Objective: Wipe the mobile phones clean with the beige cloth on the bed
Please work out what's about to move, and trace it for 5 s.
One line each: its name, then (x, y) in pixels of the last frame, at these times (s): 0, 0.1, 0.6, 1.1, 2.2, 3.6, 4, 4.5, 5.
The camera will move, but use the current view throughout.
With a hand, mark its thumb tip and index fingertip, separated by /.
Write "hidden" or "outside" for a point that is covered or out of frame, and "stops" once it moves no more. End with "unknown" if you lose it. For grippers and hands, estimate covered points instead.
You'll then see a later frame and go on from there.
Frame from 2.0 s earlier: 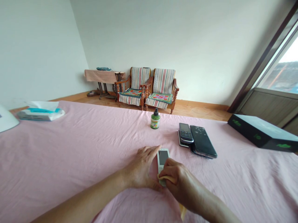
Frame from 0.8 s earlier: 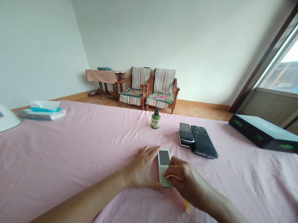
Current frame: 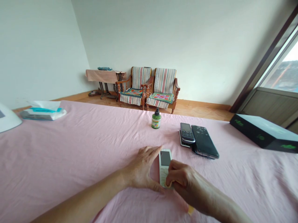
beige cleaning cloth: (189, 208) (190, 208) (178, 179) (179, 179) (182, 181) (178, 180) (177, 179) (178, 178) (181, 177)
right hand: (177, 182)/(169, 192) (177, 182)/(169, 192) (180, 179)/(172, 189) (180, 180)/(170, 190) (181, 182)/(171, 189) (176, 181)/(167, 189) (175, 181)/(166, 189) (177, 180)/(168, 186) (181, 179)/(170, 185)

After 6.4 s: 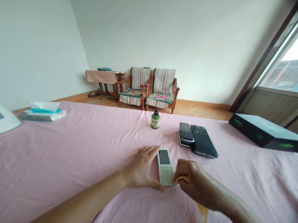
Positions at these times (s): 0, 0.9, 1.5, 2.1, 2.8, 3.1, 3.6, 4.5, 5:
beige cleaning cloth: (184, 179) (178, 181) (173, 183) (187, 181) (184, 185) (183, 184) (178, 184) (179, 178) (177, 188)
left hand: (165, 190)/(162, 147) (165, 189)/(164, 148) (164, 188)/(164, 148) (164, 192)/(164, 147) (165, 191)/(163, 147) (164, 191)/(163, 147) (164, 187)/(163, 147) (164, 197)/(166, 150) (163, 197)/(165, 149)
right hand: (184, 184)/(172, 188) (175, 183)/(165, 191) (171, 184)/(164, 195) (188, 185)/(178, 193) (185, 188)/(171, 199) (183, 186)/(170, 198) (178, 185)/(168, 197) (177, 181)/(165, 185) (177, 193)/(168, 205)

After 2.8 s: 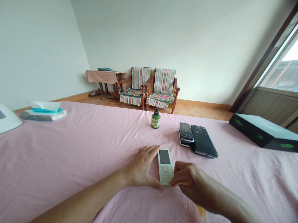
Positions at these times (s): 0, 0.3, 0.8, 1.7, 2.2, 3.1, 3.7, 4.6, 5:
white keypad phone with green edges: (166, 166) (166, 166) (166, 166) (165, 169) (164, 170) (164, 166) (167, 156) (165, 154) (164, 155)
beige cleaning cloth: (183, 184) (183, 183) (178, 184) (179, 178) (177, 187) (184, 182) (177, 174) (173, 181) (174, 158)
left hand: (164, 191)/(163, 147) (164, 190)/(163, 147) (164, 186)/(163, 147) (164, 196)/(166, 149) (163, 196)/(165, 149) (163, 189)/(169, 156) (159, 170)/(167, 155) (159, 171)/(162, 173) (161, 172)/(165, 169)
right hand: (185, 187)/(171, 198) (183, 185)/(170, 197) (178, 184)/(168, 196) (177, 180)/(165, 184) (177, 192)/(168, 204) (171, 167)/(171, 169) (168, 157)/(169, 160) (168, 156)/(159, 153) (169, 140)/(163, 139)

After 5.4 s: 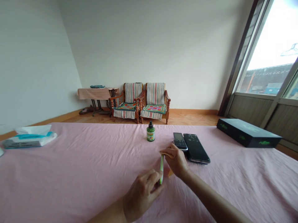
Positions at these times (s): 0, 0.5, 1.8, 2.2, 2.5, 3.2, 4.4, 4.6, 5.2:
beige cleaning cloth: (170, 172) (168, 175) hidden (167, 191) (167, 191) (168, 191) (177, 183) stops
left hand: (160, 185)/(163, 183) (161, 187)/(163, 186) (162, 193)/(165, 160) (162, 193)/(165, 160) (164, 188)/(166, 160) (163, 187)/(156, 181) (152, 172)/(156, 166) (152, 172)/(156, 163) (152, 172)/(156, 163)
right hand: (166, 155)/(158, 153) (166, 160)/(158, 158) (169, 179)/(158, 179) (169, 179)/(158, 179) (165, 188)/(156, 190) (168, 176)/(155, 171) (174, 160)/(169, 164) (174, 161)/(169, 166) (176, 164)/(171, 169)

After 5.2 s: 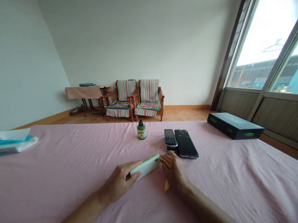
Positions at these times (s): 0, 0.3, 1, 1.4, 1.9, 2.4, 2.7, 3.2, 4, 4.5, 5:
white keypad phone with green edges: (146, 167) (145, 168) (146, 167) (146, 166) (145, 167) (146, 167) (147, 164) (150, 165) stops
beige cleaning cloth: (167, 181) (166, 182) (167, 180) (167, 180) (164, 181) (167, 180) (170, 177) (171, 176) (170, 175) (162, 188) (164, 184)
left hand: (140, 172)/(145, 162) (139, 172)/(145, 162) (140, 172)/(145, 162) (140, 172)/(145, 162) (140, 172)/(145, 162) (140, 169)/(144, 161) (139, 160)/(142, 155) (147, 182)/(149, 158) (146, 179)/(152, 174) (147, 177)/(149, 178) (147, 177)/(144, 185)
right hand: (165, 161)/(160, 167) (165, 162)/(161, 170) (165, 161)/(160, 167) (164, 160)/(161, 166) (162, 159)/(155, 162) (165, 164)/(163, 171) (164, 161)/(159, 163) (166, 160)/(160, 160) (165, 156)/(160, 158) (159, 167)/(150, 169) (153, 176)/(143, 179)

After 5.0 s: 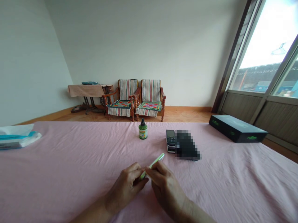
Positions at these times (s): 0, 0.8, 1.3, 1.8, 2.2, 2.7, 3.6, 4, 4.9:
white keypad phone with green edges: (152, 165) (151, 168) (151, 166) (148, 164) (147, 169) (146, 166) (147, 167) (148, 168) (148, 177)
beige cleaning cloth: (165, 185) (168, 180) (164, 189) (167, 181) (162, 182) (151, 170) hidden hidden (151, 177)
left hand: (148, 177)/(145, 184) (146, 180)/(146, 184) (146, 179)/(144, 184) (142, 171)/(146, 169) (142, 174)/(147, 168) (144, 173)/(146, 165) (145, 175)/(147, 168) (146, 177)/(147, 170) (148, 200)/(149, 161)
right hand: (155, 176)/(145, 179) (167, 161)/(159, 163) (162, 167)/(152, 168) (164, 162)/(159, 165) (157, 167)/(152, 175) (156, 183)/(144, 171) (151, 187)/(141, 177) (150, 188)/(142, 181) (159, 179)/(150, 185)

